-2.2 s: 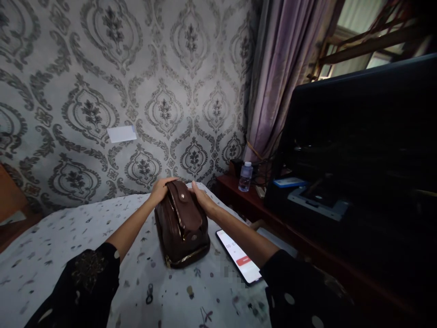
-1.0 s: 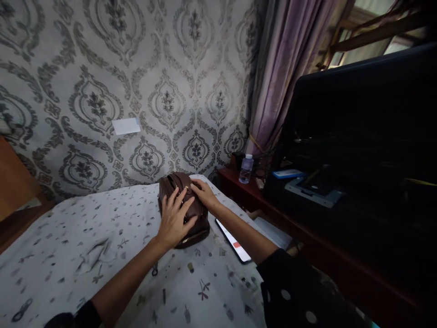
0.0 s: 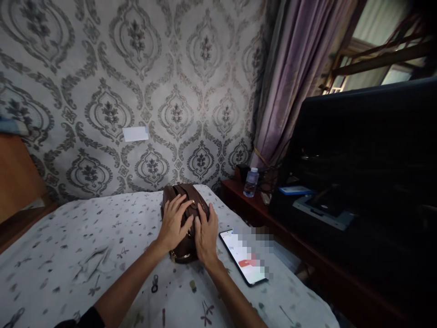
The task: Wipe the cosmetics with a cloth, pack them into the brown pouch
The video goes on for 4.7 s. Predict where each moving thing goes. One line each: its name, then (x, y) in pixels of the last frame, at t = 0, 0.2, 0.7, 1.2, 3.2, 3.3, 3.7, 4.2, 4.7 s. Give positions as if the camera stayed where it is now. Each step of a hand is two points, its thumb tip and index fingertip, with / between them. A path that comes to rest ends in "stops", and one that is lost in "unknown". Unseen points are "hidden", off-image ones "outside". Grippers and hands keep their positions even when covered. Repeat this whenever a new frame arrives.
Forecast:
left hand: (190, 215)/(193, 201) (189, 213)/(192, 201) (187, 201)/(185, 188) unknown
right hand: (198, 218)/(198, 204) (189, 224)/(198, 206) stops

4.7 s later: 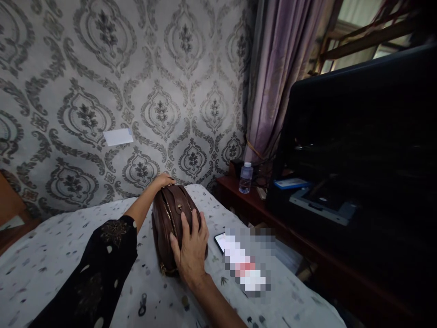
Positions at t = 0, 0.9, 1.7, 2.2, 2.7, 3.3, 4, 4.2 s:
left hand: (176, 180)/(174, 180) (174, 173)/(173, 178) (163, 181)/(160, 178) (169, 178)/(166, 179) unknown

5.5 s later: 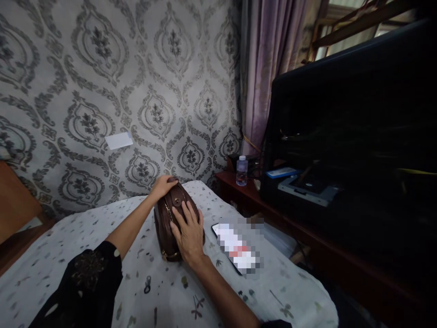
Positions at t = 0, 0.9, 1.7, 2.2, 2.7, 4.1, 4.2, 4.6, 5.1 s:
left hand: (177, 181)/(175, 185) (178, 183)/(176, 188) (163, 184)/(158, 190) (166, 185)/(163, 192) (180, 195)/(179, 188) (181, 185)/(179, 192) (182, 186)/(180, 192) (167, 190)/(163, 192) (163, 193)/(159, 198)

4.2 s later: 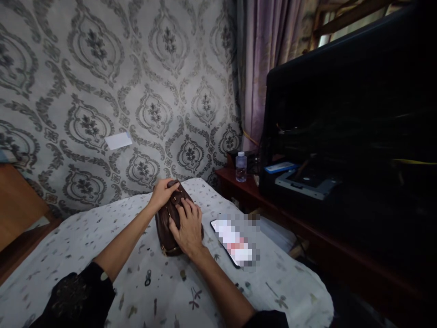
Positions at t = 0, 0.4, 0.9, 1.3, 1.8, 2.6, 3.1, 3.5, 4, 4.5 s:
left hand: (179, 184)/(177, 189) (165, 187)/(161, 189) (162, 190)/(158, 196) (164, 194)/(160, 200) (174, 198)/(173, 188) (173, 203)/(178, 192) (174, 204)/(177, 195) (174, 202)/(177, 193) (181, 200)/(183, 192) (176, 187)/(176, 194)
right hand: (171, 218)/(174, 206) (173, 218)/(175, 205) (174, 218)/(175, 205) (173, 218)/(175, 205) (184, 216)/(189, 202) (184, 216)/(180, 205) (179, 218)/(180, 205) (175, 222)/(181, 204) stops

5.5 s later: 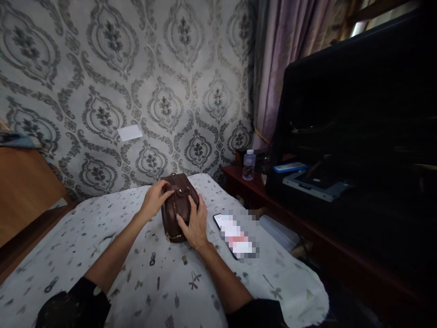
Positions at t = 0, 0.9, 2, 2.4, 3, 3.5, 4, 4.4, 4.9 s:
left hand: (172, 189)/(171, 188) (169, 186)/(168, 191) (187, 188)/(189, 187) (186, 184)/(186, 189) (185, 184)/(185, 186) (187, 194)/(188, 193) (185, 183)/(186, 184) (184, 196)/(187, 190) (184, 200)/(187, 188)
right hand: (179, 214)/(189, 196) (179, 213)/(189, 196) (188, 209)/(201, 194) (188, 208)/(198, 194) (186, 210)/(188, 198) (188, 209)/(191, 196) (189, 209)/(186, 198) (195, 204)/(198, 192) (196, 205)/(199, 194)

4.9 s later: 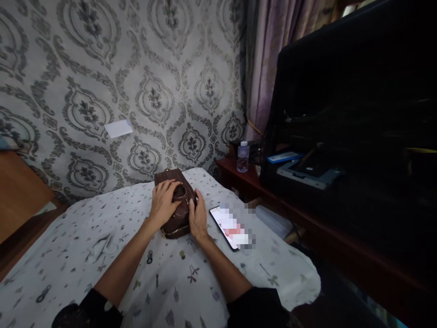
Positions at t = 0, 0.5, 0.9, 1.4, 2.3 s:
left hand: (179, 197)/(181, 184) (181, 181)/(183, 180) (179, 177)/(179, 182) (178, 181)/(177, 182) (166, 189)/(164, 194)
right hand: (192, 200)/(195, 189) (183, 208)/(182, 195) (183, 207)/(181, 194) (182, 208)/(180, 195) (176, 212)/(177, 197)

